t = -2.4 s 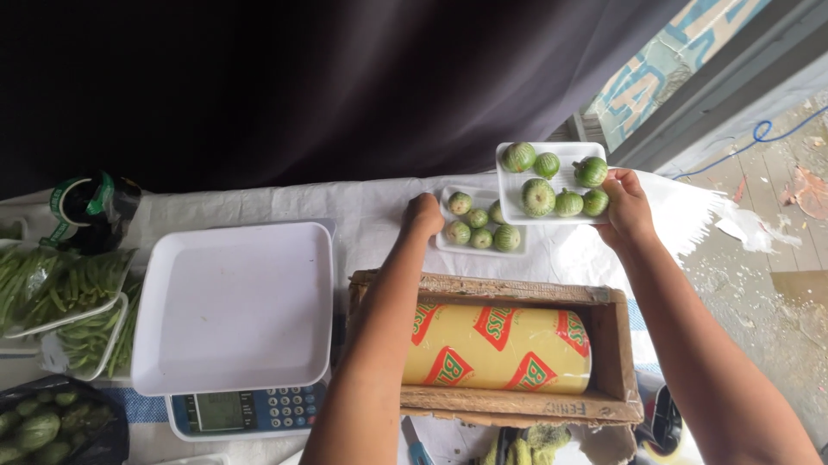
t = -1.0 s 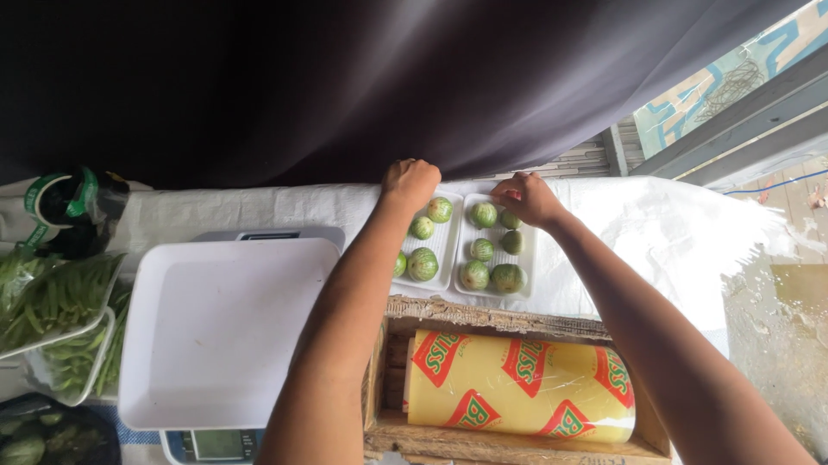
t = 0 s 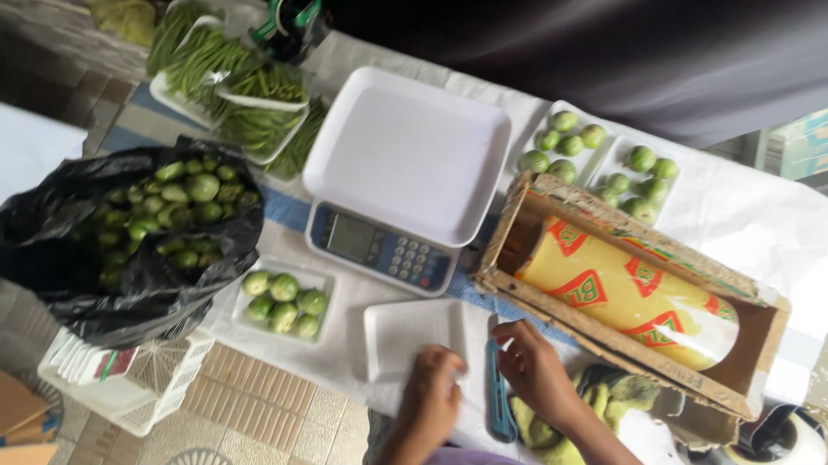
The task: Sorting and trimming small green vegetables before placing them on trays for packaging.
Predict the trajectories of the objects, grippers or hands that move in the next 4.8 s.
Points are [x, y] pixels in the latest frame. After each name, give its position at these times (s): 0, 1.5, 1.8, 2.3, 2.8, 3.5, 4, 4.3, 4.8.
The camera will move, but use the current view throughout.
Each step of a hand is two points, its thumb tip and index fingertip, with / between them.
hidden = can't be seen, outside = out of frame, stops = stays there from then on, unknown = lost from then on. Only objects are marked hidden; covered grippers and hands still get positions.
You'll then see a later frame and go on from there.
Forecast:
white ribbed foam tray: [414, 338] [422, 160] [425, 159] [402, 164] stops
white ribbed foam tray: [417, 344] [457, 338] [454, 336] [410, 361] stops
pale striped round eggplant: hidden hidden hidden hidden hidden hidden [69, 236] outside outside
black plastic bag of eggplants: [140, 239] [140, 239] [140, 239] [140, 239] [140, 239] [182, 244] [166, 218] stops
left hand: [452, 388]/[460, 371] [378, 129]/[371, 113] [385, 124]/[366, 104] [338, 333]/[313, 353] [117, 284]/[136, 270] [128, 184]/[135, 188] [33, 260]/[72, 216] outside outside
right hand: [503, 354]/[494, 342] [489, 373]/[524, 365] [490, 365]/[521, 352] [480, 351]/[495, 327] [287, 289]/[278, 282] [131, 270]/[127, 264] [104, 253]/[111, 230] outside outside

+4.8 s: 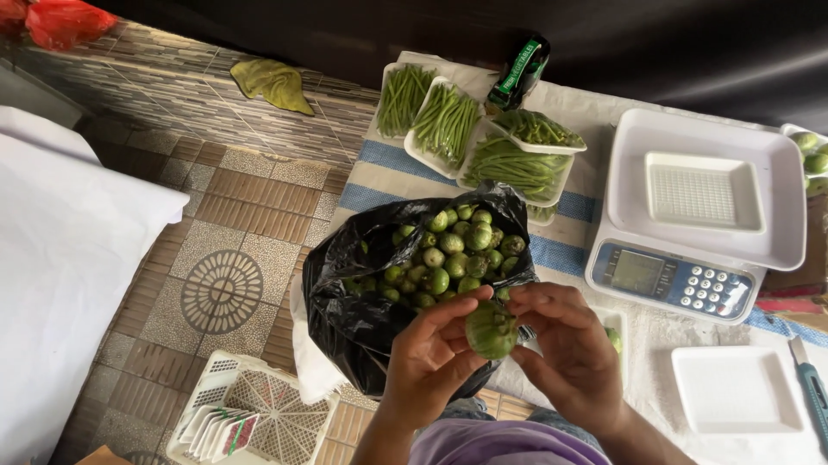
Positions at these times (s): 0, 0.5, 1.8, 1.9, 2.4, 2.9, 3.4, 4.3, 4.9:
pale striped round eggplant: [492, 331] [525, 338] outside outside outside outside outside outside outside
left hand: [481, 358]/[476, 305] [535, 371]/[516, 314] outside outside outside outside outside outside outside
right hand: [516, 353]/[538, 307] [550, 346]/[545, 313] outside outside outside outside outside outside outside

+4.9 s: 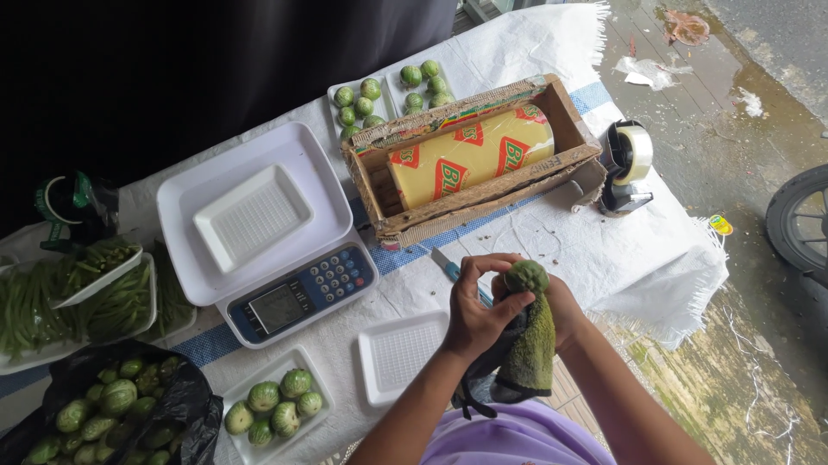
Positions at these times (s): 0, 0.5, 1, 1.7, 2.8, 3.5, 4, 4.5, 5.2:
pale striped round eggplant: [525, 278] [473, 252] [425, 252] [428, 274] [418, 281] [414, 291] [428, 286] [414, 276] [243, 230]
green cleaning cloth: [521, 342] [552, 311] [555, 258] stops
blue utility knife: [455, 274] [455, 274] [455, 274] [506, 293] [457, 298] [438, 298] [476, 301] [479, 275] [467, 279]
left hand: [535, 295]/[507, 269] [458, 254]/[469, 254] [406, 256]/[418, 247] [451, 292]/[424, 249] [430, 300]/[412, 258] [408, 293]/[421, 262] [422, 302]/[423, 253] [430, 294]/[408, 256] [262, 229]/[229, 227]
right hand: [516, 260]/[509, 276] [563, 233]/[552, 255] [495, 259]/[498, 234] [505, 284]/[482, 252] [455, 309]/[441, 258] [445, 312]/[422, 262] [480, 278]/[444, 254] [471, 278]/[476, 254] [481, 287]/[470, 260]

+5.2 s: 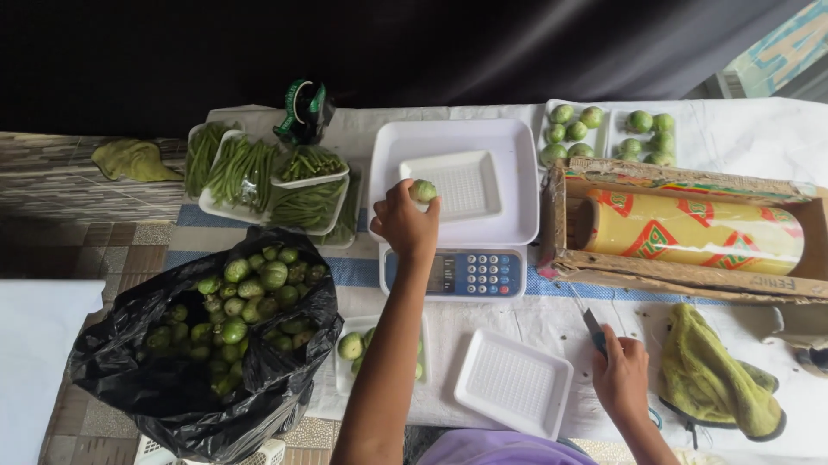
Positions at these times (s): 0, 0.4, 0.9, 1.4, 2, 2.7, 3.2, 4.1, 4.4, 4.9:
pale striped round eggplant: [422, 192] [418, 195] [406, 205] stops
blue utility knife: [603, 344] [602, 349] [585, 355] stops
black plastic bag of eggplants: [213, 342] [213, 342] [213, 342] [213, 342] [213, 342] [213, 342] [235, 343] [257, 345] [211, 348] [216, 345]
dark green round eggplant: hidden hidden hidden [245, 320] [168, 357] [220, 336] hidden hidden hidden hidden
left hand: [435, 199]/[413, 184] [438, 207]/[408, 187] [258, 305]/[259, 290] [252, 327]/[237, 312] [147, 382]/[130, 322] [202, 351]/[213, 333] [181, 273]/[179, 263] [192, 290]/[195, 271] [157, 291]/[158, 260] [162, 278]/[150, 252]
right hand: [599, 355]/[601, 323] [591, 351]/[614, 319] [418, 333]/[413, 327] [276, 313]/[259, 308] [203, 338]/[187, 327] [227, 356]/[214, 322] [234, 291]/[220, 286] [249, 270]/[244, 281] [234, 279]/[225, 275] [206, 300]/[217, 289]

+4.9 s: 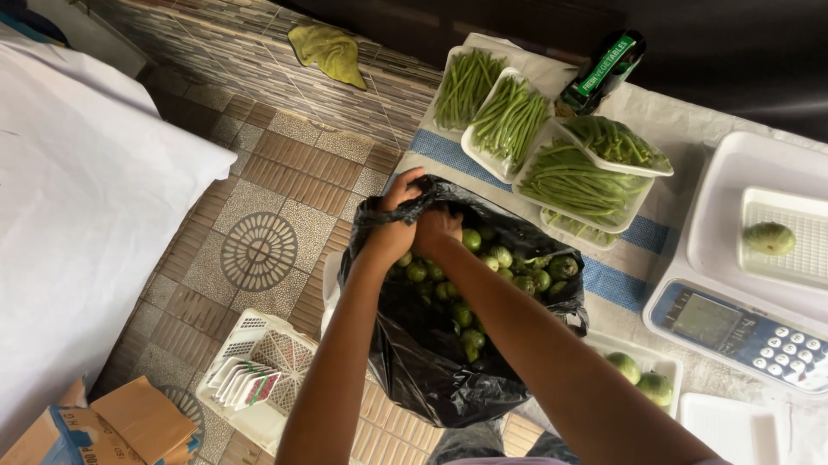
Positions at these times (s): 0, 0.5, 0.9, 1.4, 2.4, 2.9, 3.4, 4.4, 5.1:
small round green eggplant: hidden [428, 239] [428, 247] [465, 277] [428, 276] hidden hidden hidden hidden
pale green round eggplant: hidden hidden hidden [502, 251] [562, 290] [548, 305] [536, 296] [576, 301] [609, 313]
small striped green eggplant: hidden hidden hidden hidden hidden hidden [495, 297] [490, 292] [599, 256]
left hand: [418, 203]/[426, 173] [419, 254]/[414, 247] [438, 263]/[422, 237] [446, 272]/[479, 256] [437, 263]/[428, 253] [486, 229]/[491, 207] [535, 319]/[528, 264] [495, 317]/[492, 260] [489, 270]/[472, 259]
right hand: [415, 233]/[422, 225] [419, 230]/[433, 233] [446, 245]/[435, 236] [506, 226]/[487, 226] [564, 292]/[554, 260] [538, 299]/[522, 284] [542, 312]/[534, 268] [594, 289]/[532, 289] [624, 261]/[578, 245]

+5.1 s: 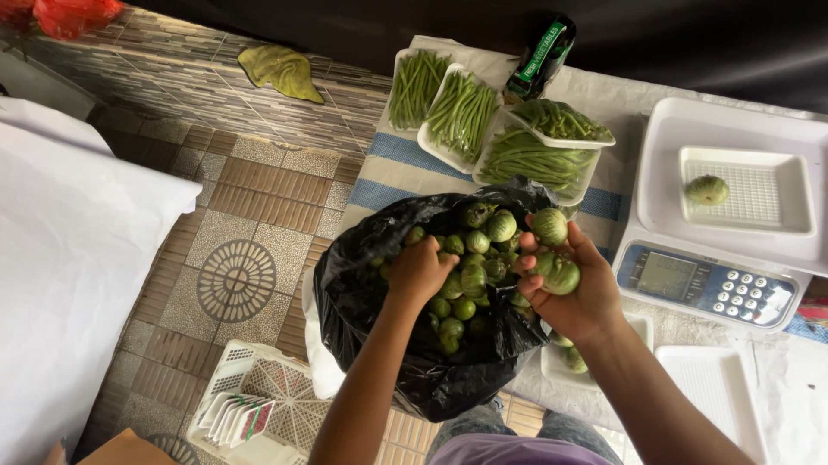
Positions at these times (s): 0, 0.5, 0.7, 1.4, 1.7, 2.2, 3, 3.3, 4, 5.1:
pale green round eggplant: [559, 275] [561, 278] [563, 283] [741, 364] [790, 379] outside outside stops
small striped green eggplant: [549, 226] [555, 231] [555, 236] [736, 317] [786, 333] [827, 361] outside stops
round green eggplant with stem: hidden [466, 268] [480, 282] [696, 345] [771, 394] outside outside outside outside outside
left hand: [454, 258]/[439, 250] [465, 281]/[467, 241] [465, 290]/[488, 253] [680, 344]/[704, 314] [754, 368]/[788, 374] [818, 374]/[823, 350] outside outside outside outside
right hand: [571, 227]/[529, 220] [576, 232]/[533, 223] [577, 235]/[533, 226] [755, 317]/[713, 303] [808, 333]/[766, 320] outside/[823, 353] outside outside outside outside

